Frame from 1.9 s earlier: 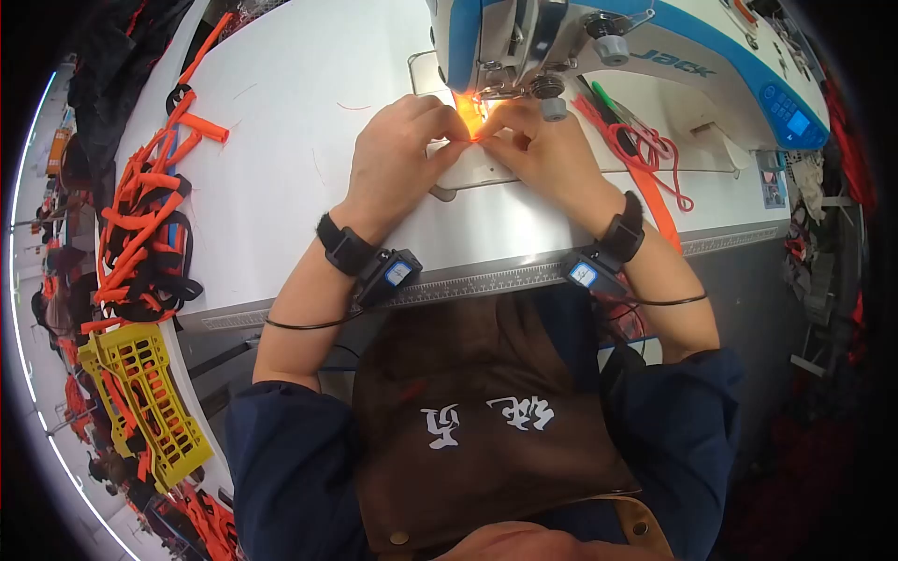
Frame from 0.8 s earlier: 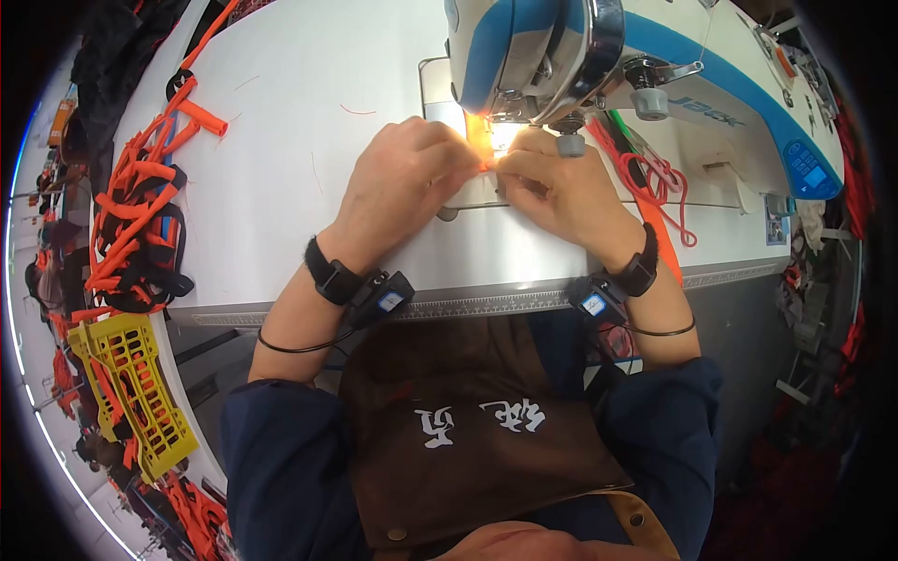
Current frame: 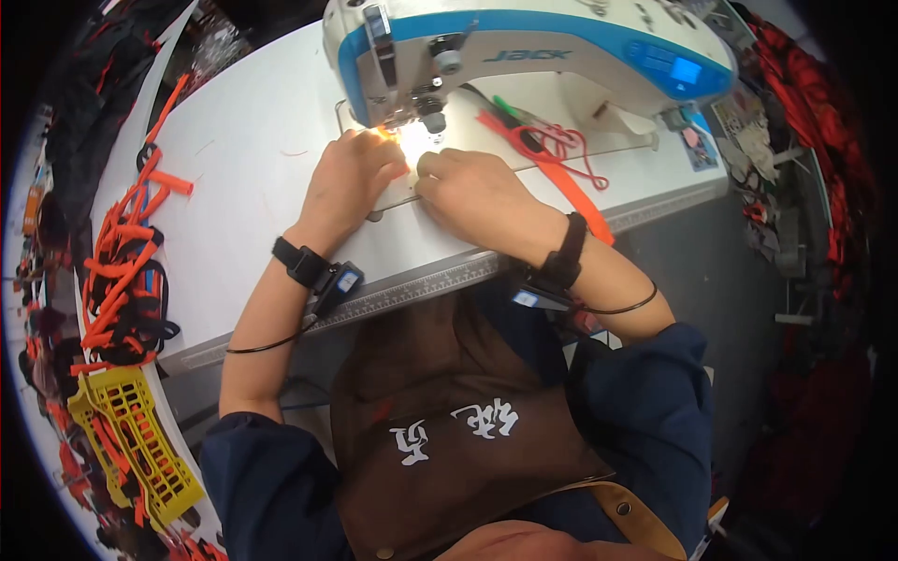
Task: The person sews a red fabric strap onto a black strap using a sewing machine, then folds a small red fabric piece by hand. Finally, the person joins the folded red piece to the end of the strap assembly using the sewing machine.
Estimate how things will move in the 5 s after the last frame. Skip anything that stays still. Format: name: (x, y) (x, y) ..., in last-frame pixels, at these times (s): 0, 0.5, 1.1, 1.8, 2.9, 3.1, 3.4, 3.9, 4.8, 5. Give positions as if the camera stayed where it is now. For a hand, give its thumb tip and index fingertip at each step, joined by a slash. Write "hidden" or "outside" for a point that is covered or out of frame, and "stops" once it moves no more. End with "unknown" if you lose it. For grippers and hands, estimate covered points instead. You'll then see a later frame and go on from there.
black strap with orange-red fabric ends: (389, 136) (388, 138) (390, 154) (395, 169) stops
green-handled awl: (508, 109) (508, 109) (497, 103) (463, 173) (425, 171) (424, 170) (427, 177) (411, 192) (423, 184) (434, 175)
right hand: (438, 197)/(432, 190) (561, 143)/(556, 136) (503, 108)/(493, 94) (501, 190)/(469, 168) (456, 181)/(430, 166) (456, 181)/(430, 165) (452, 196)/(435, 174) (416, 212)/(423, 203) (428, 197)/(439, 197) (446, 184)/(452, 182)

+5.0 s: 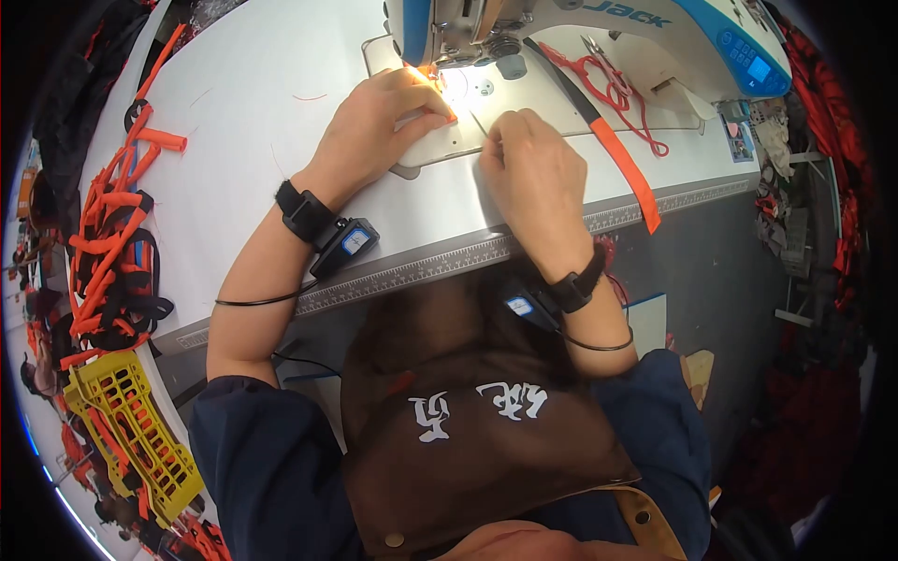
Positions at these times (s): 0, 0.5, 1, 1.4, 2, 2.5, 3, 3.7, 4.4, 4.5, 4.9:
black strap with orange-red fabric ends: (445, 115) (444, 121) (443, 120) (444, 116) (435, 112) (427, 85) (431, 97) (428, 99) (428, 97) stops
green-handled awl: (484, 130) (479, 133) (472, 136) (467, 139) (468, 137) (570, 61) (604, 72) stops
left hand: (441, 119)/(444, 113) (438, 118)/(442, 108) (436, 120)/(440, 109) (438, 120)/(439, 108) (441, 120)/(441, 109) (433, 121)/(439, 113) (396, 149)/(440, 123) (400, 152)/(429, 127) (394, 147)/(429, 123) (394, 144)/(429, 120) (395, 140)/(428, 111)
right hand: (497, 141)/(506, 140) (503, 147)/(509, 136) (490, 153)/(493, 144) (480, 146)/(482, 140) (472, 154)/(478, 146) (572, 63)/(574, 60) (538, 97)/(517, 83) (482, 137)/(446, 118) (482, 137)/(452, 119) (481, 134)/(451, 116) (483, 131)/(447, 108)

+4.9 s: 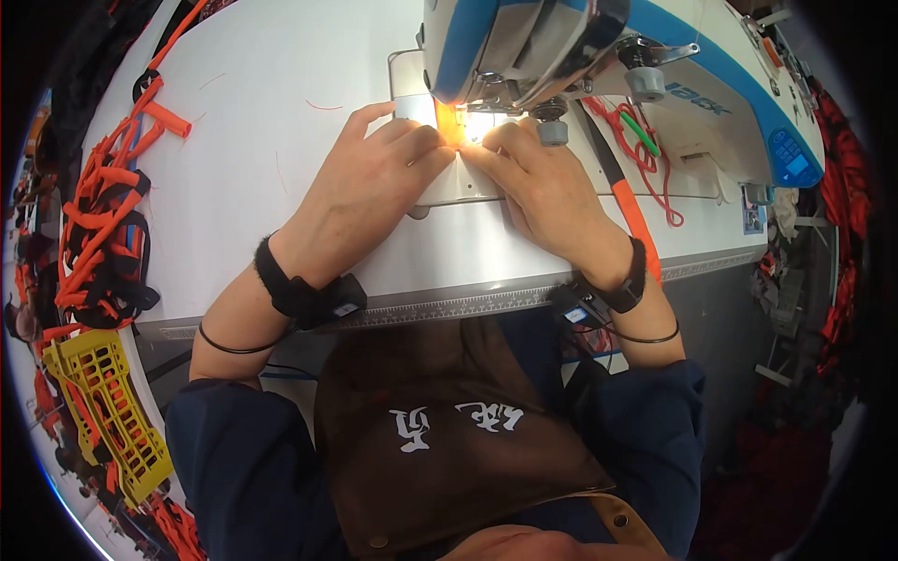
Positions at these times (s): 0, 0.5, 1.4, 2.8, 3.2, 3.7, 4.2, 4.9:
black strap with orange-red fabric ends: (450, 126) (448, 120) (449, 114) (445, 108) (449, 111) (449, 112) (447, 125) (447, 126)
left hand: (409, 174)/(449, 149) (408, 166)/(451, 139) (421, 157)/(448, 132) (433, 169)/(445, 120) (417, 137)/(437, 114) (409, 128)/(444, 116) (419, 151)/(450, 135) (425, 149)/(450, 134)
right hand: (504, 178)/(470, 148) (498, 171)/(468, 141) (516, 162)/(482, 133) (518, 166)/(482, 132) (519, 164)/(482, 133) (513, 158)/(489, 134) (500, 168)/(472, 136) (499, 168)/(464, 135)

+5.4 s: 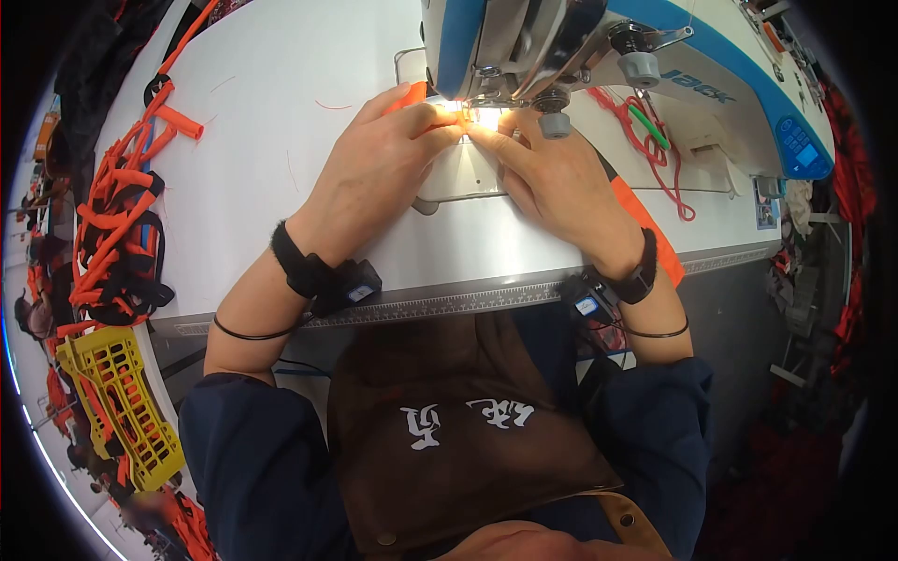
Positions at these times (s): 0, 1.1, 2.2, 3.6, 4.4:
black strap with orange-red fabric ends: (452, 118) (441, 103) (435, 100) stops
left hand: (429, 147)/(460, 127) (431, 137)/(455, 119) (432, 137)/(457, 117) (442, 144)/(452, 117) (447, 146)/(455, 112)

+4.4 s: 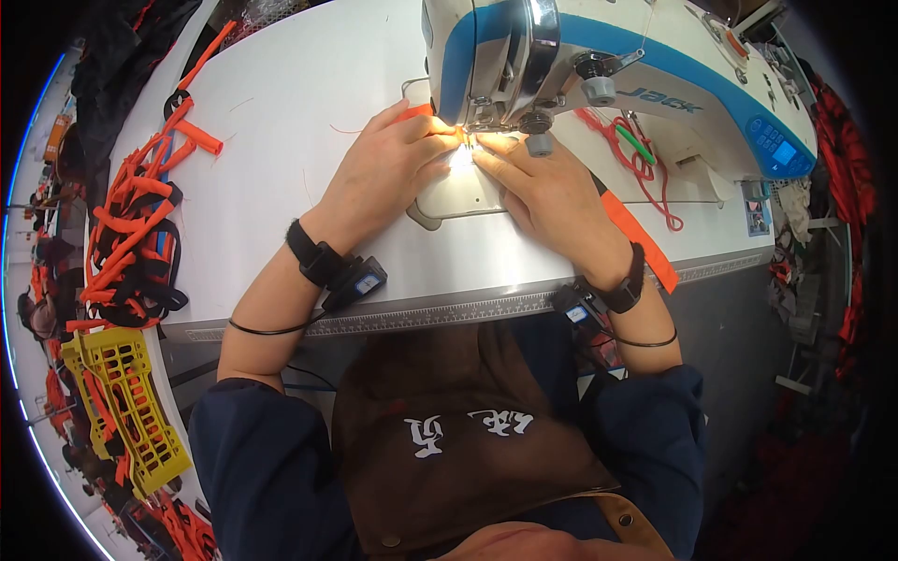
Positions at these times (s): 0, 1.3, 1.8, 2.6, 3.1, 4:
black strap with orange-red fabric ends: (438, 123) (559, 162) (512, 149) (474, 135) (457, 137) (481, 321)
left hand: (449, 167)/(456, 137) (433, 153)/(435, 138) (435, 190)/(423, 181) (453, 186)/(442, 161) (455, 185)/(445, 160) (493, 388)/(490, 369)
right hand: (504, 182)/(482, 156) (465, 205)/(452, 168) (465, 214)/(449, 179) (475, 217)/(466, 178) (475, 219)/(467, 180) (468, 261)/(463, 228)

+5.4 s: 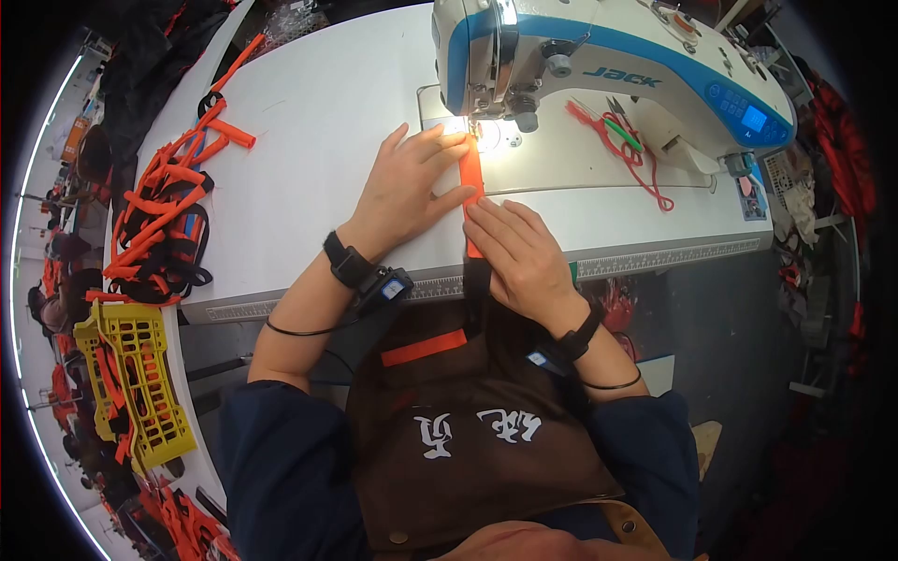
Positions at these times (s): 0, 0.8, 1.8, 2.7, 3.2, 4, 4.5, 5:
black strap with orange-red fabric ends: (476, 273) (474, 275) (476, 274) (476, 270) (476, 264) (472, 259) (472, 255) (468, 251)

